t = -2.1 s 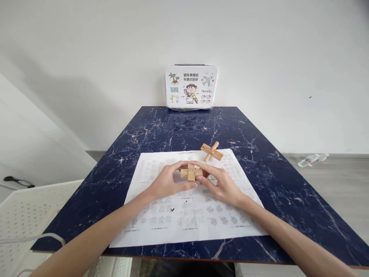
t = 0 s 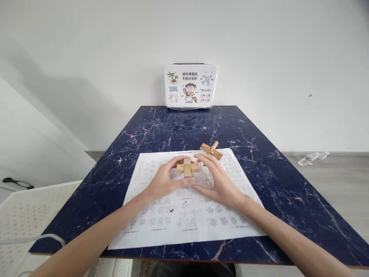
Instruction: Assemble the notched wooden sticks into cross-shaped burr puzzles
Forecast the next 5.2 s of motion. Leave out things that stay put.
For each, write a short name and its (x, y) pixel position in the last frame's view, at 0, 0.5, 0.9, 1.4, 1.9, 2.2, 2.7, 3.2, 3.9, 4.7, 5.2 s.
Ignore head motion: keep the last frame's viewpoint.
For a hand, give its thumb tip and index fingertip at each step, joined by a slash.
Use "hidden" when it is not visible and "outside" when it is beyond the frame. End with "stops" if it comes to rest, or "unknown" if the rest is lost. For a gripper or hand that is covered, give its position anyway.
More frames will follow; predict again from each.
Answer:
pale wooden burr puzzle sticks: (187, 168) (191, 175) (191, 176) (191, 175) (191, 171) (190, 173) (190, 172) (190, 171) (190, 173) stops
left hand: (194, 180)/(191, 158) (195, 186)/(195, 164) (197, 186)/(196, 164) (195, 185)/(196, 163) (197, 189)/(192, 157) (195, 183)/(194, 164) (195, 184)/(192, 161) (195, 184)/(192, 162) (193, 183)/(192, 162) stops
right hand: (193, 184)/(194, 157) (195, 178)/(188, 166) (195, 178)/(190, 167) (199, 174)/(192, 168) (199, 170)/(198, 176) (198, 172)/(197, 177) (197, 173)/(195, 173) (197, 173)/(194, 173) (195, 178)/(200, 183) (195, 175)/(190, 173) (194, 176)/(190, 174)

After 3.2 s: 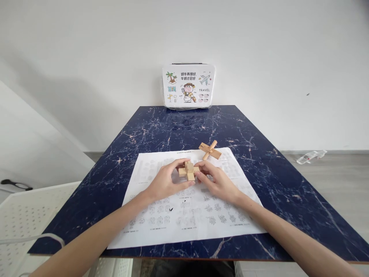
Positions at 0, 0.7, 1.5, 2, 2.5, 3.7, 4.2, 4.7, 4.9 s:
right hand: (196, 172)/(194, 172) (194, 178)/(199, 182) (194, 175)/(189, 173) (193, 175)/(189, 173) (193, 176)/(191, 174) stops

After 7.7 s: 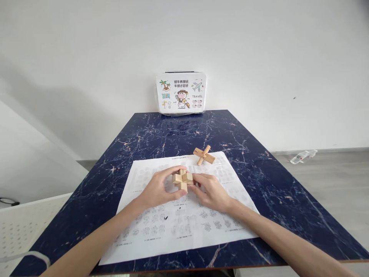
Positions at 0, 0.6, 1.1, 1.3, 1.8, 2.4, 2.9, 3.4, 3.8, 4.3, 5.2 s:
pale wooden burr puzzle sticks: (183, 180) (183, 178) (184, 176) (185, 174) (183, 177) (184, 174) (181, 166) (184, 178) (185, 184) (185, 176) (182, 181)
left hand: (184, 191)/(186, 170) (184, 187)/(185, 168) (183, 185)/(181, 166) (183, 184)/(182, 165) (181, 186)/(182, 170) (182, 180)/(181, 165) (174, 167)/(172, 158) (184, 187)/(182, 167) (187, 197)/(187, 175) (181, 183)/(177, 167) (187, 196)/(182, 170)
right hand: (189, 185)/(193, 190) (189, 183)/(196, 190) (188, 181)/(192, 188) (190, 180)/(195, 190) (188, 182)/(191, 192) (190, 181)/(188, 188) (193, 177)/(201, 184) (193, 175)/(192, 171) (190, 184)/(188, 181) (195, 173)/(195, 171) (191, 180)/(193, 181)

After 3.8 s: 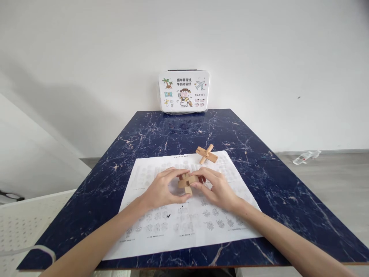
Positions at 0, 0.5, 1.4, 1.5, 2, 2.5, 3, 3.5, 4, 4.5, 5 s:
pale wooden burr puzzle sticks: (189, 182) (189, 174) (185, 179) (184, 179) (181, 182) (179, 177) (160, 164) (149, 159) stops
flat brown notched wooden piece: (206, 155) (206, 155) (206, 155) (206, 155) (206, 155) (206, 155) (206, 154) (201, 153) (202, 154) (185, 169) (182, 175)
flat brown slotted wooden piece: hidden hidden hidden hidden hidden hidden hidden hidden hidden (183, 169) (181, 177)
left hand: (190, 195)/(190, 173) (184, 181)/(180, 165) (189, 194)/(185, 168) (191, 196)/(186, 168) (193, 195)/(189, 168) (190, 184)/(183, 171) (171, 166)/(161, 160) (158, 159)/(147, 157) (163, 161)/(147, 144) (185, 189)/(182, 155) (187, 194)/(183, 161)
right hand: (193, 182)/(191, 179) (198, 171)/(198, 169) (193, 178)/(196, 179) (193, 180)/(194, 181) (193, 182)/(190, 183) (195, 177)/(193, 177) (209, 161)/(209, 147) (207, 163)/(206, 150) (210, 159)/(207, 154) (197, 174)/(193, 165) (193, 180)/(189, 171)

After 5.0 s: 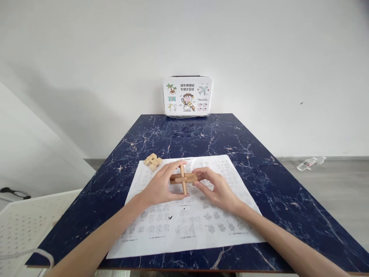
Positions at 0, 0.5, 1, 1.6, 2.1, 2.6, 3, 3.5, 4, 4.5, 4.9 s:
flat brown slotted wooden piece: (183, 179) (185, 182) (185, 181) (187, 180) (187, 181) (170, 160) (167, 162) (164, 160) (165, 163) (166, 165) (163, 166)
flat brown slotted wooden piece: hidden hidden hidden hidden hidden (186, 181) (191, 173) (190, 175) stops
left hand: (189, 196)/(186, 164) (190, 199)/(189, 165) (189, 198)/(189, 165) (193, 201)/(190, 160) (190, 195)/(188, 164) (177, 166)/(168, 149) (173, 171)/(167, 153) (171, 167)/(164, 152) (172, 169)/(167, 157) (172, 170)/(168, 158) (166, 170)/(166, 163)
right hand: (196, 183)/(192, 173) (195, 184)/(194, 177) (195, 183)/(195, 176) (195, 184)/(195, 177) (195, 185)/(194, 180) (195, 186)/(192, 182) (198, 178)/(199, 173) (197, 180)/(197, 175) stops

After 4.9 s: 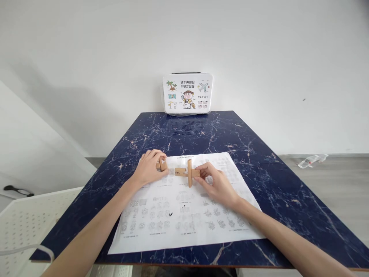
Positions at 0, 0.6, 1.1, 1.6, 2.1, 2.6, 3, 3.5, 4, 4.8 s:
flat brown notched wooden piece: (187, 173) (185, 178) (185, 181) (188, 174) (191, 178) (192, 180) (193, 178) (194, 174) (177, 166) (177, 174)
flat brown slotted wooden piece: (190, 173) (187, 178) (188, 182) (191, 174) (193, 179) (196, 182) (201, 179) (215, 175) (199, 175) (186, 171)
left hand: (166, 168)/(166, 160) (194, 202)/(192, 160) (193, 206)/(193, 166) (181, 168)/(184, 162) (184, 172)/(186, 173) (185, 174)/(188, 175) (185, 174)/(187, 176) (183, 171)/(185, 178) (177, 166)/(174, 160) (189, 187)/(190, 162)
right hand: (197, 178)/(197, 174) (194, 183)/(195, 176) (192, 187)/(195, 181) (195, 180)/(197, 173) (199, 180)/(190, 172) (200, 182)/(191, 174) (201, 179)/(196, 173) (213, 171)/(205, 170) (195, 174)/(198, 161) (193, 183)/(190, 164)

